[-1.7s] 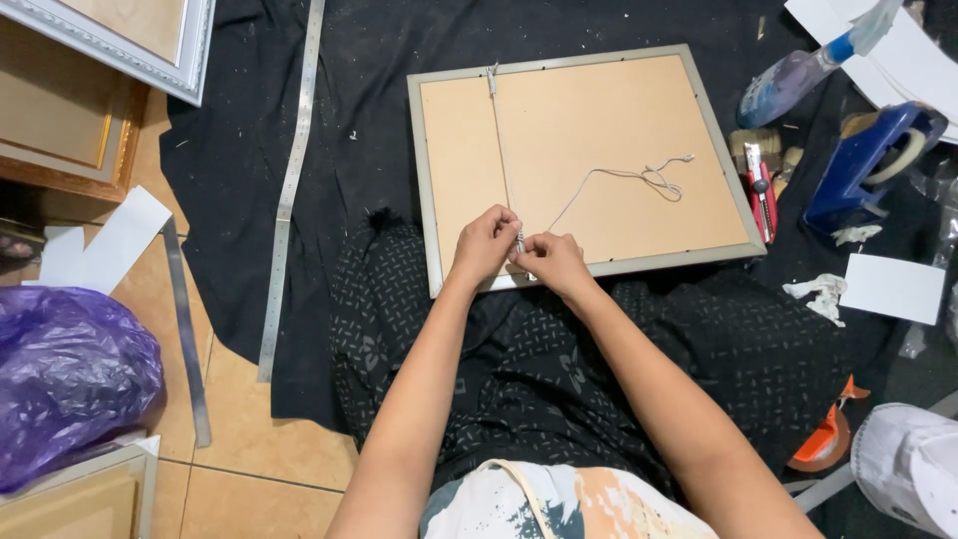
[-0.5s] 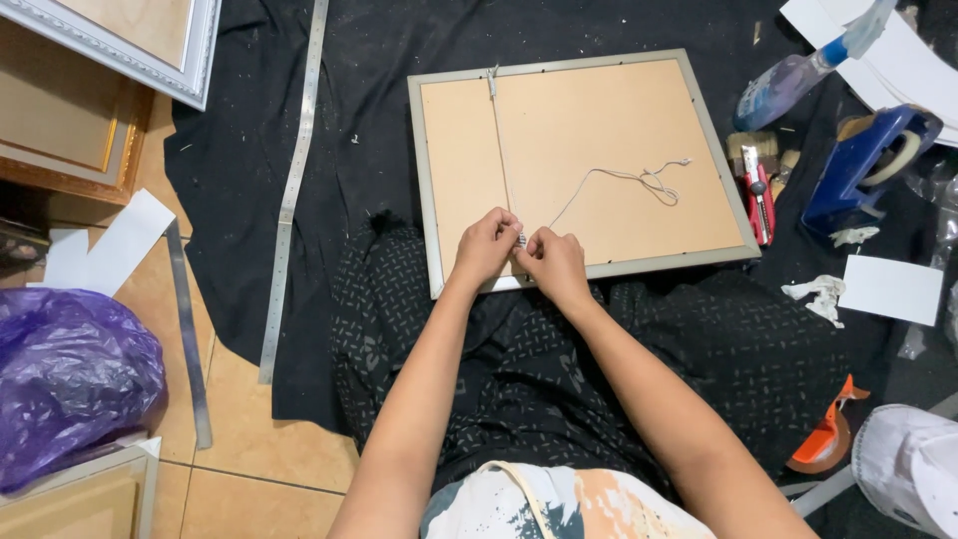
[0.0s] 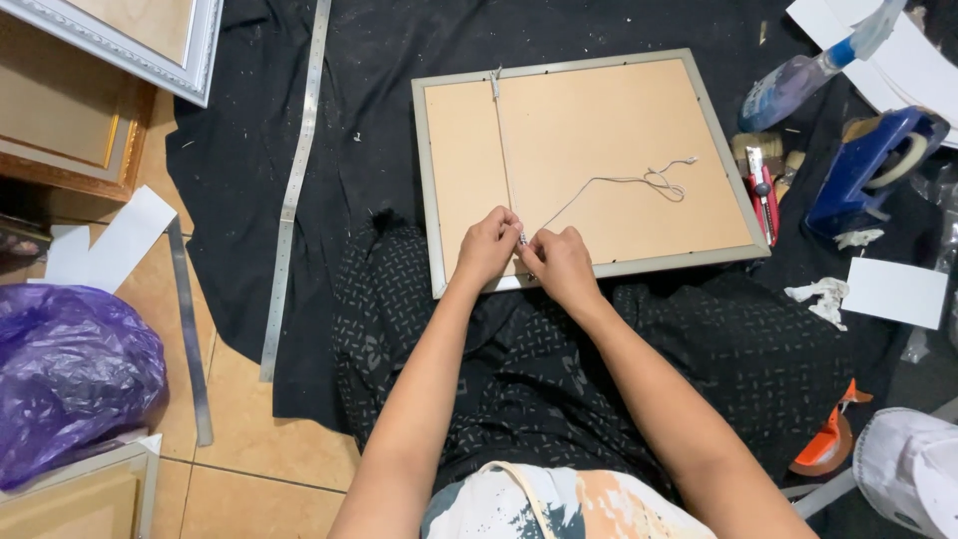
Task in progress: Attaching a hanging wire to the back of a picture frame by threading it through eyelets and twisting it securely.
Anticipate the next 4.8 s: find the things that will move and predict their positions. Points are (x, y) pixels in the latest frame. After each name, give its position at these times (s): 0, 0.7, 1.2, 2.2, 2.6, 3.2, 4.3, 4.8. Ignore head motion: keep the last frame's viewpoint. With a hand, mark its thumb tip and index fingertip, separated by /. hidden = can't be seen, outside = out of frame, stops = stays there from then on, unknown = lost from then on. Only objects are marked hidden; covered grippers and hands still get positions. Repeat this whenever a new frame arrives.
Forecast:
right hand: (522, 254)/(534, 257) (538, 243)/(530, 252) (669, 162)/(655, 181) (612, 202)/(619, 209) (544, 240)/(547, 224) (529, 243)/(532, 239) (529, 251)/(532, 247) (531, 251)/(532, 245)

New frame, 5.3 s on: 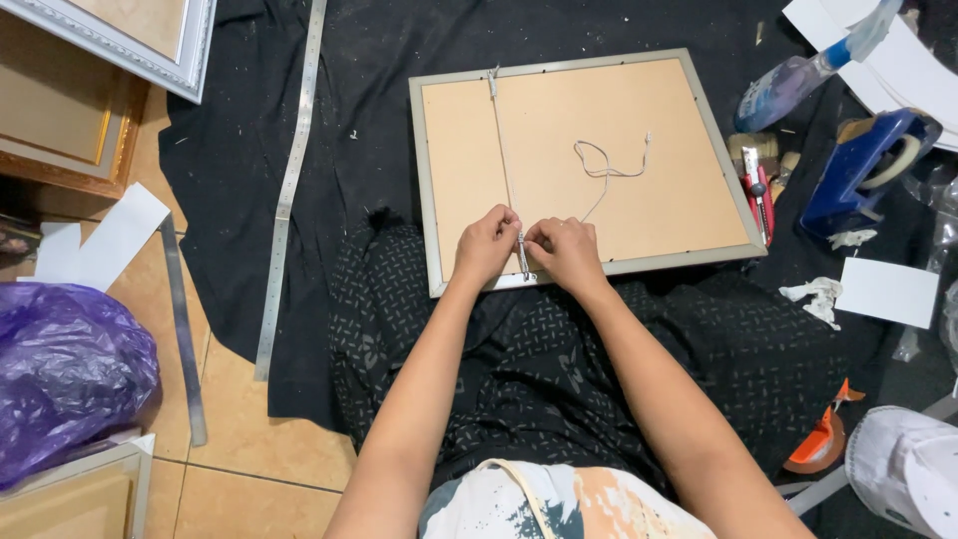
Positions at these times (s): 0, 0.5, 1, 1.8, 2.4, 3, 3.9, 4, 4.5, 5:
right hand: (529, 248)/(531, 244) (531, 249)/(526, 248) (509, 259)/(524, 257) (515, 250)/(526, 261) (526, 246)/(517, 251) (522, 251)/(519, 256) (517, 258)/(526, 262) (518, 257)/(527, 262) (522, 254)/(532, 256) (525, 244)/(523, 252)

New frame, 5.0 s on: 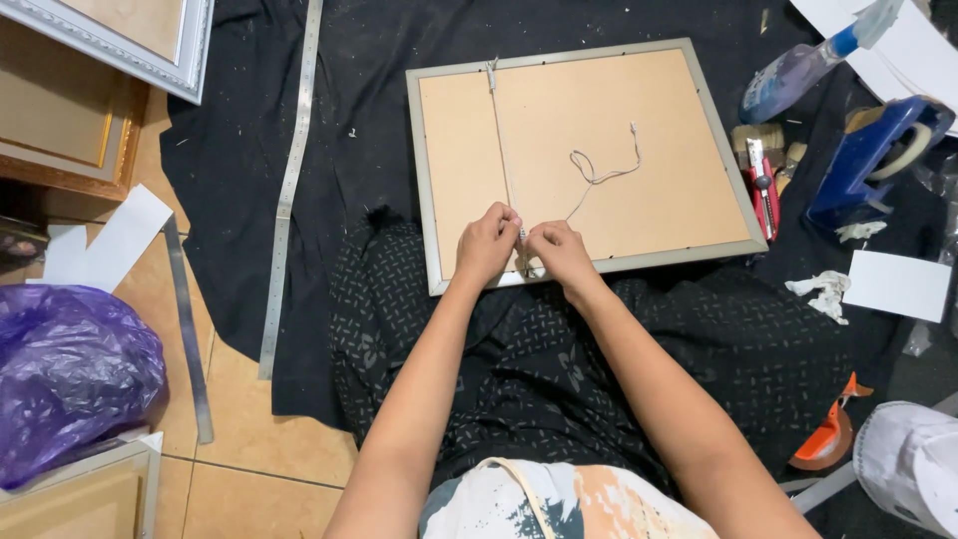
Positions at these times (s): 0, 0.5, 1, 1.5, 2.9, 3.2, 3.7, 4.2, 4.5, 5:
right hand: (527, 242)/(525, 249) (582, 193)/(578, 207) (690, 156)/(685, 184) (779, 150)/(749, 170) (528, 247)/(531, 243) stops

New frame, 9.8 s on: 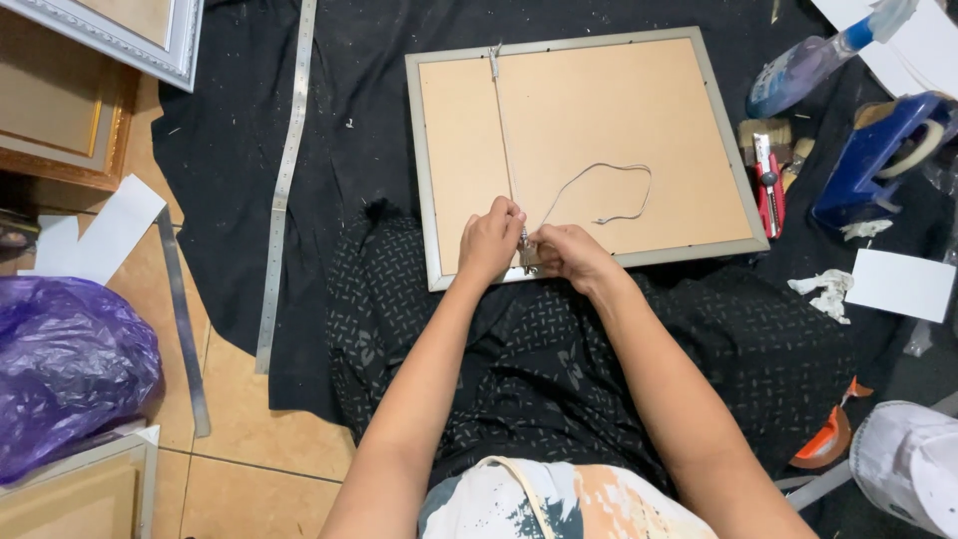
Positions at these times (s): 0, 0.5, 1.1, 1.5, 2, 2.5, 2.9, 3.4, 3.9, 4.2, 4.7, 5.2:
left hand: (520, 217)/(513, 222) (520, 218)/(513, 223) (520, 219)/(512, 223) (519, 222)/(512, 224) (517, 222)/(510, 225) (514, 223)/(510, 225) (515, 222)/(508, 228) (518, 220)/(512, 225) (524, 224)/(517, 225) (534, 235)/(521, 228) (527, 228)/(519, 225) (527, 227)/(517, 225)
right hand: (532, 234)/(540, 245) (628, 169)/(625, 188) (734, 145)/(716, 160) (689, 167)/(706, 147) (524, 254)/(526, 247) (521, 245)/(524, 240) (522, 248)/(526, 244) (529, 248)/(531, 245) (505, 259)/(524, 259) (520, 251)/(530, 261) (539, 249)/(539, 255) (574, 208)/(569, 224)

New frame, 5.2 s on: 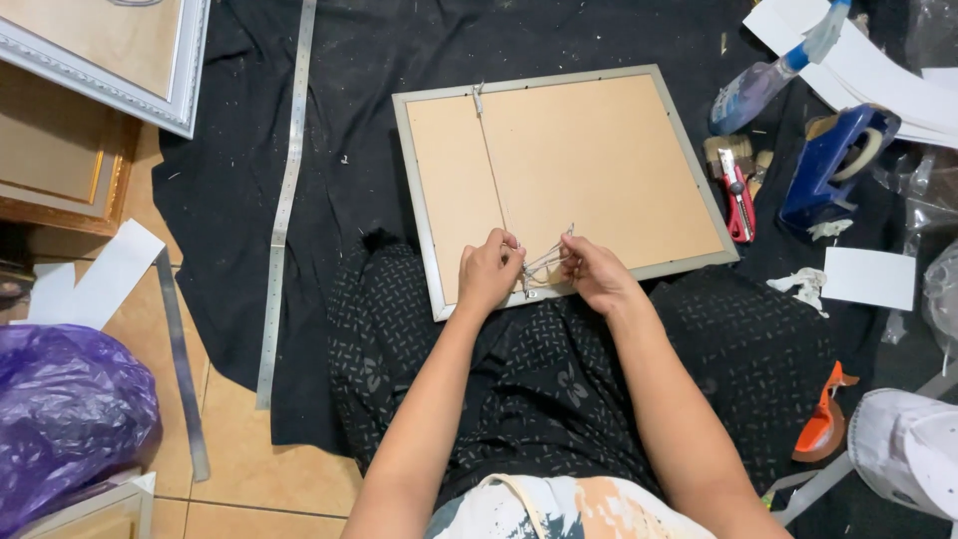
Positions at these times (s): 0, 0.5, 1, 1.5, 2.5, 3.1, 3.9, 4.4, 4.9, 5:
right hand: (565, 231)/(561, 246) (645, 198)/(629, 204) (638, 204)/(626, 199) (666, 192)/(657, 178) (530, 270)/(530, 266) (524, 274)/(530, 273) (518, 283)/(530, 284) (535, 270)/(537, 272) (630, 203)/(632, 226) (655, 195)/(652, 221)

